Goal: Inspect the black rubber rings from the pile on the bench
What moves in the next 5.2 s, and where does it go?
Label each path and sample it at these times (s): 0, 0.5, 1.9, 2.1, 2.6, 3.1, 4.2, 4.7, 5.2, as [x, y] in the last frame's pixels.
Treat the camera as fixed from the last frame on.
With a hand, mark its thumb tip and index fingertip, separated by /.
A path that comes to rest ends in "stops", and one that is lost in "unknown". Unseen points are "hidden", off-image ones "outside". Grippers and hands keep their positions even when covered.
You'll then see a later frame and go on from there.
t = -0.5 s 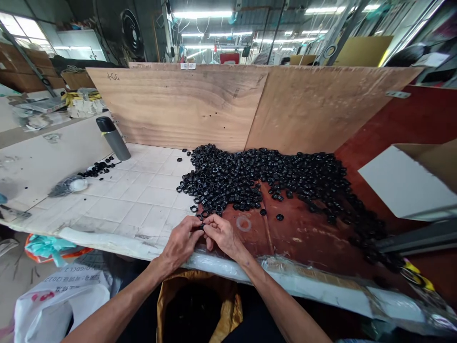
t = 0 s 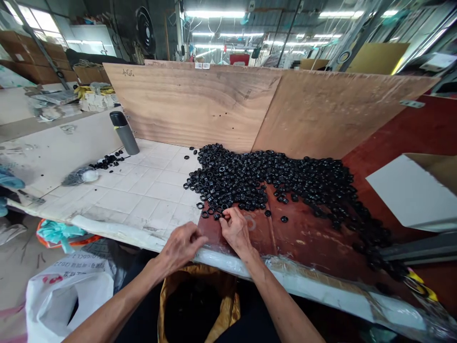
black rubber ring: hidden [215, 216] [206, 221] [208, 221] [209, 221] [209, 223] [209, 221] [208, 222] [204, 226]
left hand: [204, 240]/[201, 241] [210, 216]/[212, 217] [206, 225]/[208, 217] [207, 226]/[210, 219] [211, 227]/[213, 217] [212, 227]/[214, 219] [210, 224]/[210, 218] [210, 227]/[211, 219] [202, 230]/[205, 222]
right hand: [224, 218]/[223, 216] [221, 220]/[216, 215] [218, 218]/[219, 212] [214, 222]/[214, 217] [213, 222]/[212, 220] [213, 221]/[211, 220] [214, 218]/[213, 228] [214, 221]/[214, 226] [206, 227]/[207, 229]

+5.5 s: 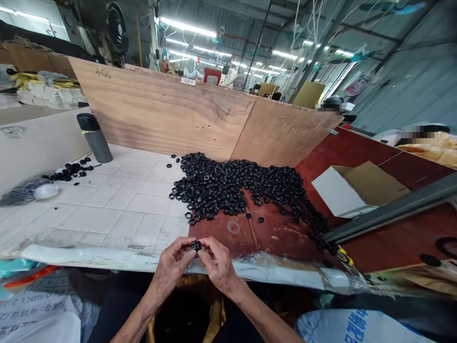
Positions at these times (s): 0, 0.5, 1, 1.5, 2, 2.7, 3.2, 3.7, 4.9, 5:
black rubber ring: [196, 246] [197, 273] [198, 289] [198, 301] [192, 314] hidden hidden hidden hidden hidden
black rubber ring: hidden hidden hidden hidden hidden hidden [191, 229] [193, 231] [200, 224] [200, 222]
left hand: [195, 250]/[197, 242] [194, 278]/[202, 266] [189, 295]/[199, 283] [188, 304]/[203, 298] [186, 314]/[196, 308] [192, 228]/[192, 220] [192, 231]/[196, 225] [193, 232]/[197, 226] [197, 228]/[200, 219] [198, 227]/[201, 219]
right hand: [198, 251]/[197, 249] [200, 265]/[200, 278] [199, 274]/[200, 291] [200, 283]/[199, 299] [219, 271]/[220, 277] [216, 223]/[219, 209] [212, 231]/[207, 220] [206, 231]/[205, 221] [205, 229]/[206, 228] [206, 225]/[208, 224]

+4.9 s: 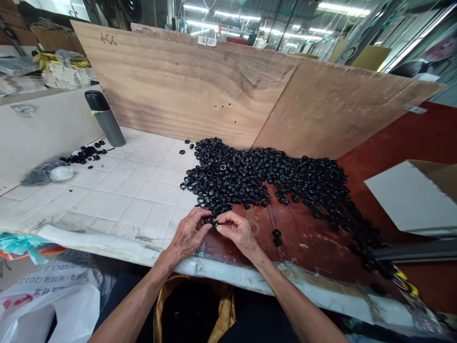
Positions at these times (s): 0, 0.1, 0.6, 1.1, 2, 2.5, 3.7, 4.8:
left hand: [209, 225]/[213, 215] [210, 224]/[214, 216] [212, 225]/[214, 217] [213, 225]/[214, 219] [213, 226]/[215, 220] [213, 226]/[215, 220] [211, 225]/[215, 218] [215, 229]/[217, 225]
right hand: [218, 228]/[220, 226] [219, 224]/[222, 223] [216, 222]/[214, 220] [217, 222]/[214, 220] [218, 221]/[218, 212] [216, 224]/[214, 221] [219, 221]/[216, 228] [219, 230]/[216, 226]

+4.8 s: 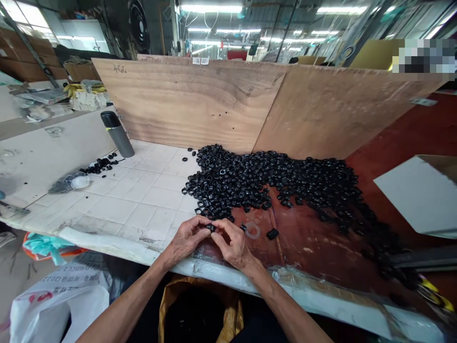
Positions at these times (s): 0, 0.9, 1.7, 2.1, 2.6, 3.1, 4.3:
black rubber ring: [211, 227] [205, 300] hidden hidden hidden hidden hidden
left hand: [211, 230]/[214, 226] [196, 305]/[209, 295] [212, 222]/[217, 223] [209, 233]/[212, 222] [213, 228]/[213, 221] stops
right hand: [215, 231]/[212, 226] [206, 289]/[206, 301] [243, 230]/[236, 223] [232, 231]/[227, 226] [217, 225]/[218, 218] [216, 227]/[215, 226] [217, 228]/[215, 226]

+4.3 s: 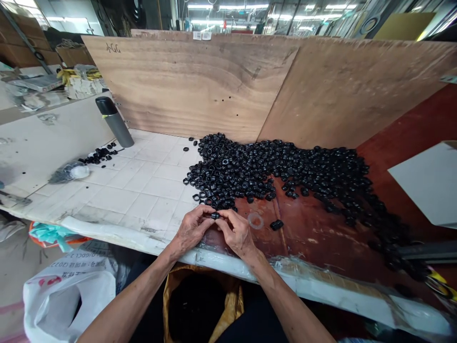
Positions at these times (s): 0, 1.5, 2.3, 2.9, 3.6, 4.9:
black rubber ring: [214, 215] [215, 217] [217, 220] [204, 265] hidden hidden
left hand: [212, 219]/[216, 212] [217, 221]/[218, 216] [214, 223]/[221, 217] [214, 271]/[212, 267] [203, 221]/[204, 210] [211, 222]/[213, 211]
right hand: [219, 219]/[216, 216] [220, 220]/[216, 218] [219, 219]/[221, 222] [237, 215]/[237, 209] [225, 219]/[224, 217] [223, 220]/[218, 214]

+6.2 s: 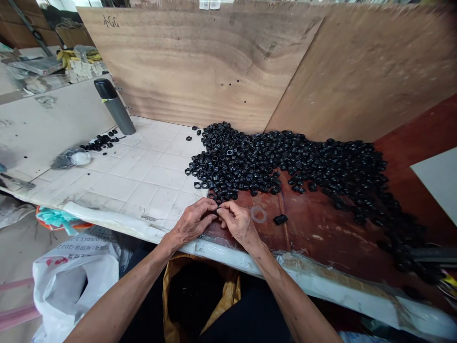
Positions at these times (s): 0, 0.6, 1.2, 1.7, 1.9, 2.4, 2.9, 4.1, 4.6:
black rubber ring: [215, 212] [215, 210] [216, 211] [215, 207] [213, 208] [215, 234] hidden hidden hidden
left hand: [214, 215]/[219, 210] [215, 214]/[217, 208] [217, 215]/[219, 210] [214, 212]/[214, 206] [213, 212]/[214, 206] [208, 235]/[217, 233] [213, 204]/[224, 195] [212, 214]/[216, 204] [213, 214]/[218, 207]
right hand: [220, 210]/[219, 213] [220, 212]/[217, 209] [222, 208]/[218, 208] [221, 212]/[220, 222] [218, 214]/[219, 217] [213, 224]/[215, 231] [229, 212]/[223, 201] [220, 211]/[216, 208] [218, 212]/[220, 207]

